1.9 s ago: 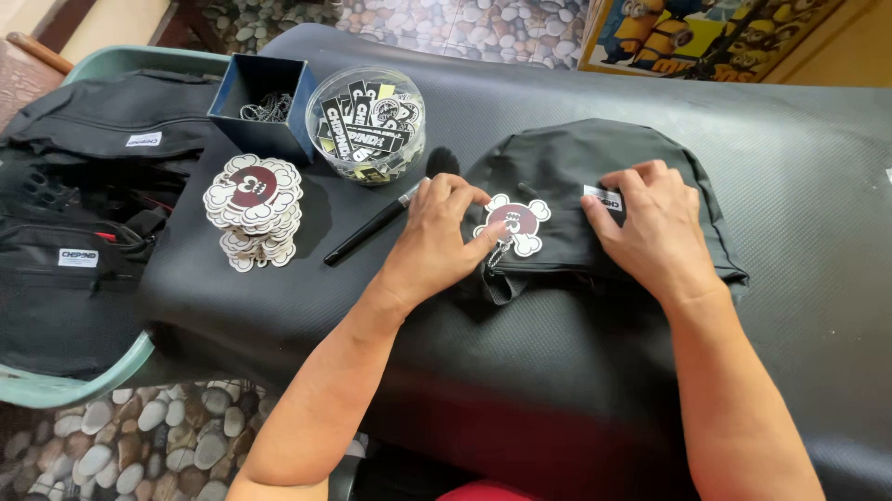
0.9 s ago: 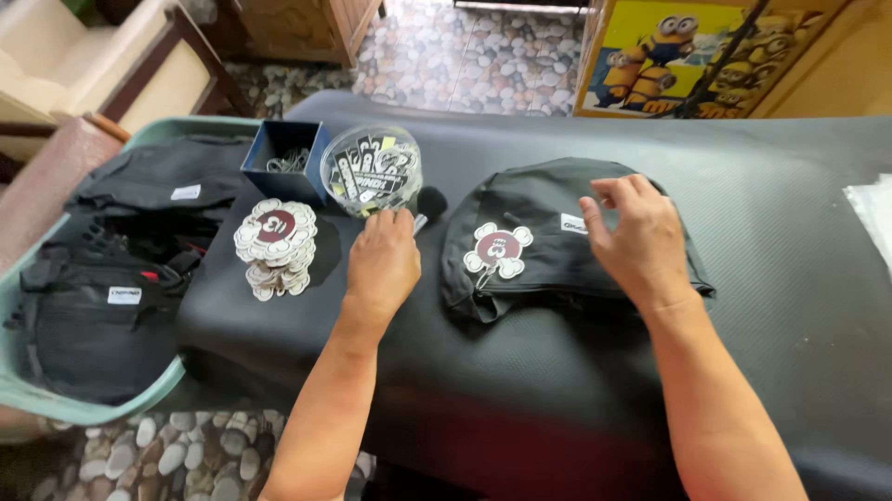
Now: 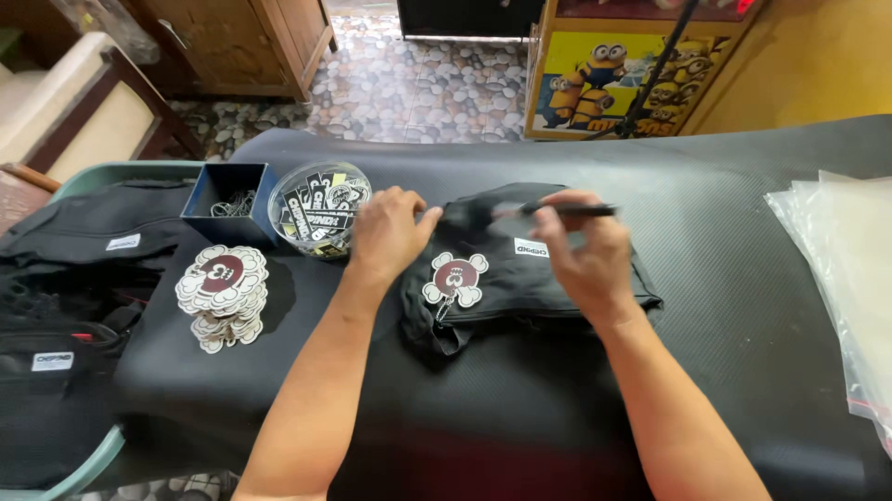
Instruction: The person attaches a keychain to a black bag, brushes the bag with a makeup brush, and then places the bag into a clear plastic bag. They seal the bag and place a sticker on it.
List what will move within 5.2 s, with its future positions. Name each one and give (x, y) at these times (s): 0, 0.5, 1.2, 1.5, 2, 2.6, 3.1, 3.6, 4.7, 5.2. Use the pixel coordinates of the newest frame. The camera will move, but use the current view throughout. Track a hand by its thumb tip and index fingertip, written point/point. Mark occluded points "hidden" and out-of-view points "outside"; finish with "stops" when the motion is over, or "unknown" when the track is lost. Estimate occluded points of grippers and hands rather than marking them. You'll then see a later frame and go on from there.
black pouch bag with white label: (527, 264) (537, 261) (517, 247) (517, 247) (542, 260) (537, 265) (524, 259) (524, 259) (529, 262) (534, 260)
black makeup brush: (537, 210) (585, 197) (672, 192) (667, 196) (612, 227) (573, 227) (565, 221) (524, 237) (531, 213) (645, 193)
skull-and-crossbones keychain tag: (456, 278) (456, 278) (456, 278) (456, 278) (473, 266) (469, 277) (420, 289) (422, 288) (439, 301) (440, 301)
left hand: (437, 213)/(420, 213) (459, 220)/(457, 209) (551, 354)/(578, 363) (558, 300)/(571, 304) (495, 285)/(471, 236) (487, 276)/(471, 257) (447, 273)/(449, 277) (441, 283)/(448, 287) (467, 267)/(471, 264) (478, 267)/(477, 259)
right hand: (542, 212)/(542, 206) (593, 192)/(597, 193) (682, 182)/(685, 189) (666, 173)/(679, 185) (613, 201)/(612, 234) (575, 205)/(569, 224) (581, 197)/(572, 216) (500, 230)/(498, 227) (547, 203)/(545, 203) (670, 164)/(677, 172)

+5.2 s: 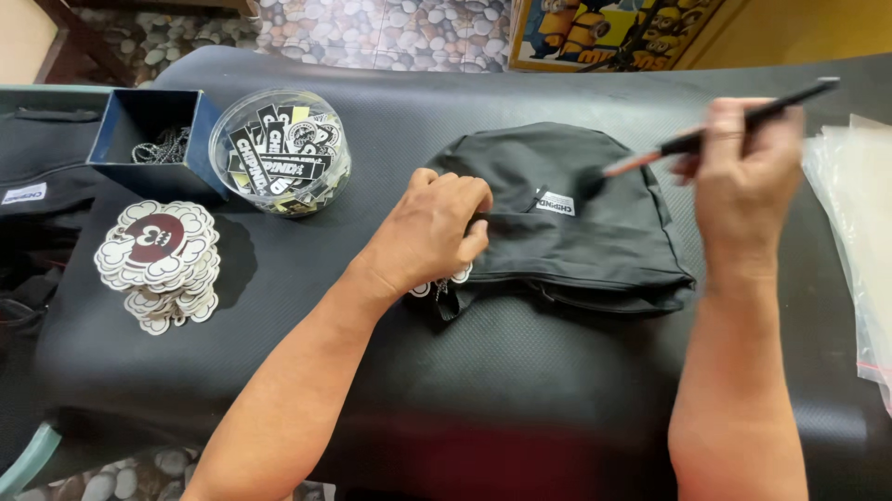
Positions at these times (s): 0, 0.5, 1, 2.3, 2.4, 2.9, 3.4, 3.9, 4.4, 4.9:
black pouch bag with white label: (551, 220) (559, 214) (572, 216) (545, 214) (545, 215) (560, 221) (554, 221) (542, 223) (556, 223) (556, 223)
black makeup brush: (697, 139) (676, 141) (703, 153) (575, 147) (581, 165) (729, 146) (730, 174) (617, 180) (517, 208) (680, 145)
skull-and-crossbones keychain tag: (443, 276) (438, 255) (438, 255) (438, 255) (438, 255) (438, 255) (438, 255) (433, 273) (431, 280) (434, 240)
left hand: (478, 226)/(478, 216) (537, 245)/(530, 217) (537, 225)/(549, 235) (573, 304)/(548, 268) (573, 303)/(549, 264) (541, 224)/(534, 222) (481, 229)/(450, 207) (455, 254)/(441, 230) (456, 253)/(453, 251) (453, 202)/(454, 207)
right hand: (726, 101)/(730, 112) (710, 98)/(708, 114) (706, 117)/(706, 140) (576, 146)/(571, 134) (545, 169)/(548, 162) (762, 101)/(750, 117) (738, 121)/(751, 157) (622, 141)/(615, 157) (508, 208)/(499, 196) (694, 112)/(694, 130)

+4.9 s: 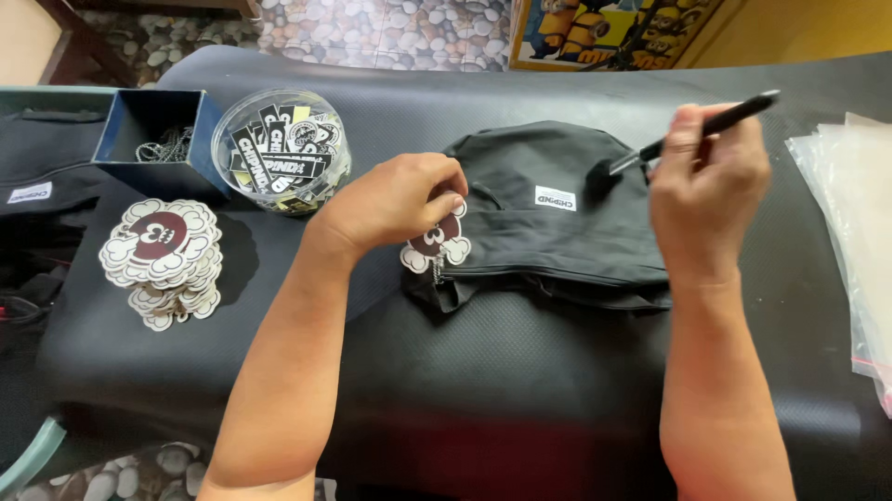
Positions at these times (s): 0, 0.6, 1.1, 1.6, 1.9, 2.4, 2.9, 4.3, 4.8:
black pouch bag with white label: (551, 218) (564, 209) (565, 210) (541, 158) (555, 144) (580, 170) (572, 207) (542, 230) (542, 234)
black makeup brush: (676, 142) (778, 134) (699, 139) (658, 188) (712, 168) (793, 180) (770, 64) (657, 161) (603, 168)
skull-and-crossbones keychain tag: (433, 237) (446, 226) (446, 226) (401, 196) (483, 191) hidden hidden hidden hidden
left hand: (453, 200)/(454, 205) (533, 294)/(542, 248) (519, 246)/(531, 261) (497, 205)/(506, 190) (483, 249)/(497, 154) (461, 132)/(452, 104) (423, 97)/(427, 84) (444, 147)/(445, 143) (440, 145)/(434, 128)
right hand: (690, 109)/(690, 127) (798, 95)/(796, 112) (651, 146)/(670, 153) (595, 206)/(597, 190) (644, 169)/(647, 152) (707, 176)/(739, 155) (701, 135)/(698, 110) (663, 140)/(649, 159) (609, 161)/(596, 159)

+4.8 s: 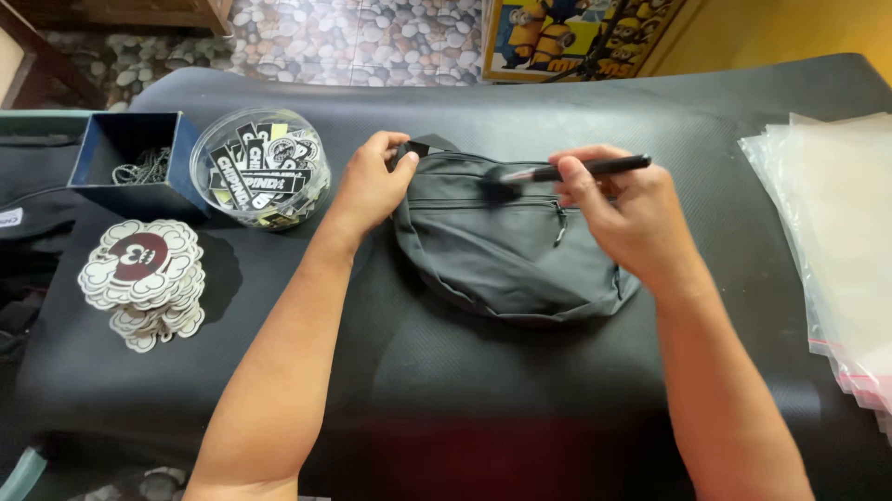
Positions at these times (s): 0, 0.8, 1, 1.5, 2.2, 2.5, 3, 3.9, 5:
black makeup brush: (564, 173) (604, 224) (609, 266) (696, 229) (669, 264) (572, 284) (482, 192) (645, 215) (479, 209)
left hand: (414, 156)/(407, 140) (413, 167)/(414, 145) (429, 169)/(416, 142) (442, 187)/(423, 149) (441, 188)/(423, 150) (439, 184)/(426, 150) (410, 158)/(415, 146) (423, 173)/(420, 152) (404, 148)/(402, 144)
right hand: (569, 166)/(558, 164) (610, 193)/(617, 216) (629, 240)/(602, 258) (707, 225)/(690, 220) (670, 239)/(654, 265) (580, 269)/(557, 277) (471, 200)/(465, 178) (657, 207)/(643, 209) (476, 213)/(464, 200)

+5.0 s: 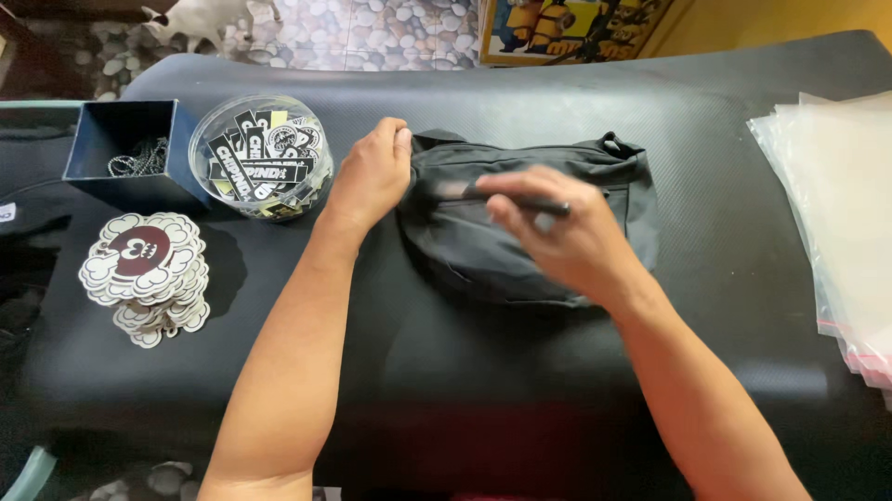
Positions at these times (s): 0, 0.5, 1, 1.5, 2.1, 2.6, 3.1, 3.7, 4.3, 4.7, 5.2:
black pouch bag with white label: (516, 237) (525, 218) (526, 219) (534, 215) (586, 217) (547, 293) (548, 300) (547, 301) (547, 278) (552, 282) (529, 307)
black makeup brush: (491, 195) (743, 158) (678, 193) (696, 205) (826, 292) (622, 443) (661, 190) (608, 214) (297, 280) (281, 297) (330, 260)
left hand: (406, 134)/(404, 130) (435, 167)/(401, 154) (426, 154)/(409, 150) (425, 134)/(410, 126) (426, 118)/(415, 104) (432, 170)/(452, 155) (473, 182)/(455, 157) (479, 177)/(457, 158) (479, 177)/(450, 171) (479, 182)/(450, 164) (473, 177)/(446, 159)
right hand: (487, 199)/(475, 185) (792, 101)/(772, 117) (636, 183)/(642, 177) (662, 173)/(681, 164) (750, 314)/(723, 298) (567, 440)/(546, 425) (654, 169)/(646, 172) (599, 203)/(583, 192) (323, 282)/(304, 294) (286, 280)/(284, 269) (816, 290)/(861, 253)

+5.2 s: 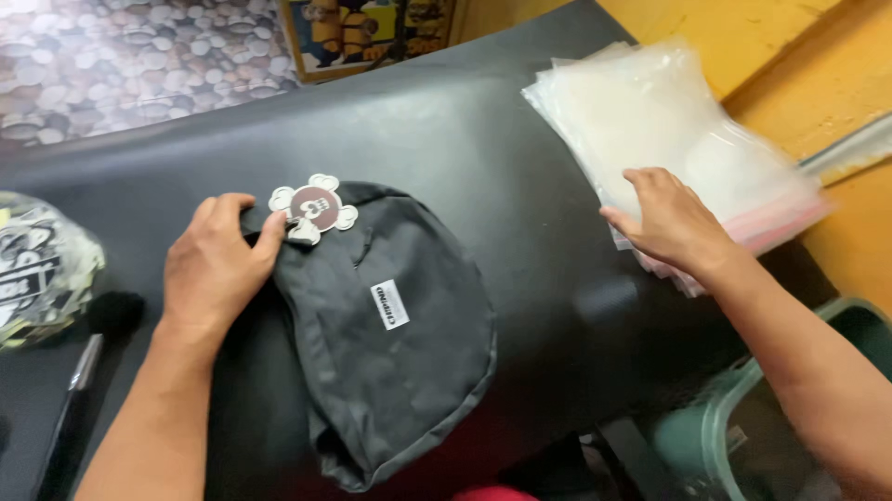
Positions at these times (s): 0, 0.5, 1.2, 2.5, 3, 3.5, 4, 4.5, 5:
black pouch bag with white label: (387, 320) (357, 303) (335, 306) (432, 321) (432, 321) (432, 321) (432, 321) (397, 351) (523, 349)
skull-and-crossbones keychain tag: (314, 209) (314, 209) (314, 209) (314, 209) (314, 209) (314, 209) (314, 209) (314, 209) (465, 223)
clear zip plastic bag: (676, 146) (676, 146) (665, 153) (638, 180) (516, 227) (465, 245) (396, 202) (356, 200) (327, 191)
left hand: (282, 216)/(249, 205) (274, 217)/(245, 203) (251, 224)/(230, 207) (475, 202)/(478, 217) (540, 206)/(542, 204) (450, 197)/(464, 200) (315, 168)/(319, 167) (253, 160)/(261, 159) (232, 192)/(245, 192)
right hand: (607, 214)/(627, 174) (675, 278)/(691, 236) (710, 239)/(707, 232) (651, 244)/(646, 205) (633, 238)/(652, 209) (557, 250)/(557, 259) (519, 271)/(482, 243) (439, 271)/(437, 253) (569, 302)/(554, 270)

